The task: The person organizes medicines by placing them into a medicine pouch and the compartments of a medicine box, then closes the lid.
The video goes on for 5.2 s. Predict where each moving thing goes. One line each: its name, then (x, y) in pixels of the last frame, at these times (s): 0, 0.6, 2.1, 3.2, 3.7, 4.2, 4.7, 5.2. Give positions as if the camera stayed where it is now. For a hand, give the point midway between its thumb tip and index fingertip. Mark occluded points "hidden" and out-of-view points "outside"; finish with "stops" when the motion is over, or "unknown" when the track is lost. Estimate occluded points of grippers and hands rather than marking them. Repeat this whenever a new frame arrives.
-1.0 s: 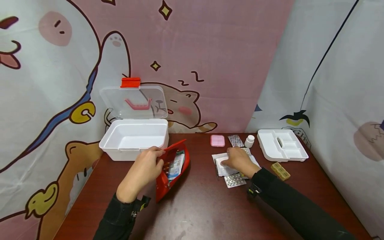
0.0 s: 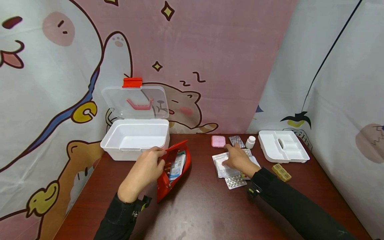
white gauze packet: (224, 165) (229, 161) (175, 164) (172, 170) stops
right hand: (226, 155) (231, 146) (181, 154) (176, 163) (179, 157) (200, 156) (214, 157) (219, 166)

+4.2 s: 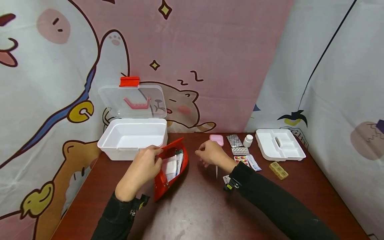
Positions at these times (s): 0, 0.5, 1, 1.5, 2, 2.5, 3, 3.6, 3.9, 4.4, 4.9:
thin tweezers: (217, 171) (217, 171) (217, 171) (216, 170) (215, 168) (209, 164) (195, 155) (183, 154) (178, 163) stops
right hand: (199, 155) (212, 156) (217, 165) (220, 163) (219, 164) (209, 157) (197, 147) (187, 148) (182, 152) (182, 154) (184, 155)

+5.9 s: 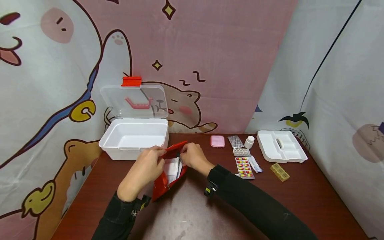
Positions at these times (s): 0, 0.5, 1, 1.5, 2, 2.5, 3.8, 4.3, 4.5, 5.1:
blister pack of red and yellow capsules: (244, 168) (244, 168) (244, 168) (244, 168) (244, 167) (241, 167) (221, 164) (196, 161) (187, 160) (175, 159)
right hand: (182, 156) (184, 155) (211, 151) (238, 162) (246, 167) (244, 166) (220, 159) (195, 155) (187, 155) (178, 154)

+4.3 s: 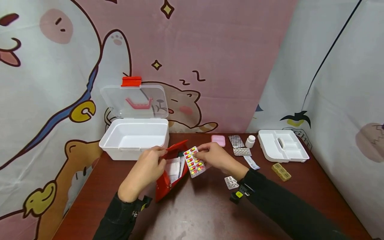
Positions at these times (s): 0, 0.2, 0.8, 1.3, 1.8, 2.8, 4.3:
blister pack of red and yellow capsules: (195, 162) (186, 161) (175, 159) (172, 161) (171, 158) stops
silver blister pack of round pills: (232, 183) (232, 183) (232, 183) (232, 183) (232, 183) (232, 183) (223, 175)
right hand: (195, 155) (187, 155) (178, 154) (178, 155) (179, 155) (227, 149) (221, 172)

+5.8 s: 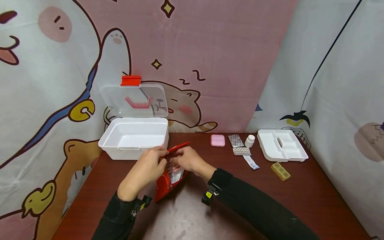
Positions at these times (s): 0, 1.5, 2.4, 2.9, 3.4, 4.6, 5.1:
small blister pack of white pills: (242, 151) (242, 151) (236, 151) (235, 152) (234, 152) (198, 152) hidden
right hand: (172, 160) (220, 152) (241, 155) (239, 156) (237, 153) (200, 153) (181, 161)

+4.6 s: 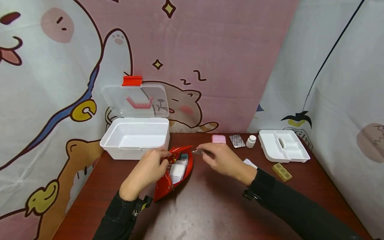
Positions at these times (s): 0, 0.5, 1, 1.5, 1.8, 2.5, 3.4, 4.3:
small blister pack of white pills: (199, 152) hidden hidden hidden hidden hidden (179, 159) (179, 159)
right hand: (201, 153) (182, 161) (173, 163) (174, 164) (175, 166) (177, 165) (207, 147) (253, 165)

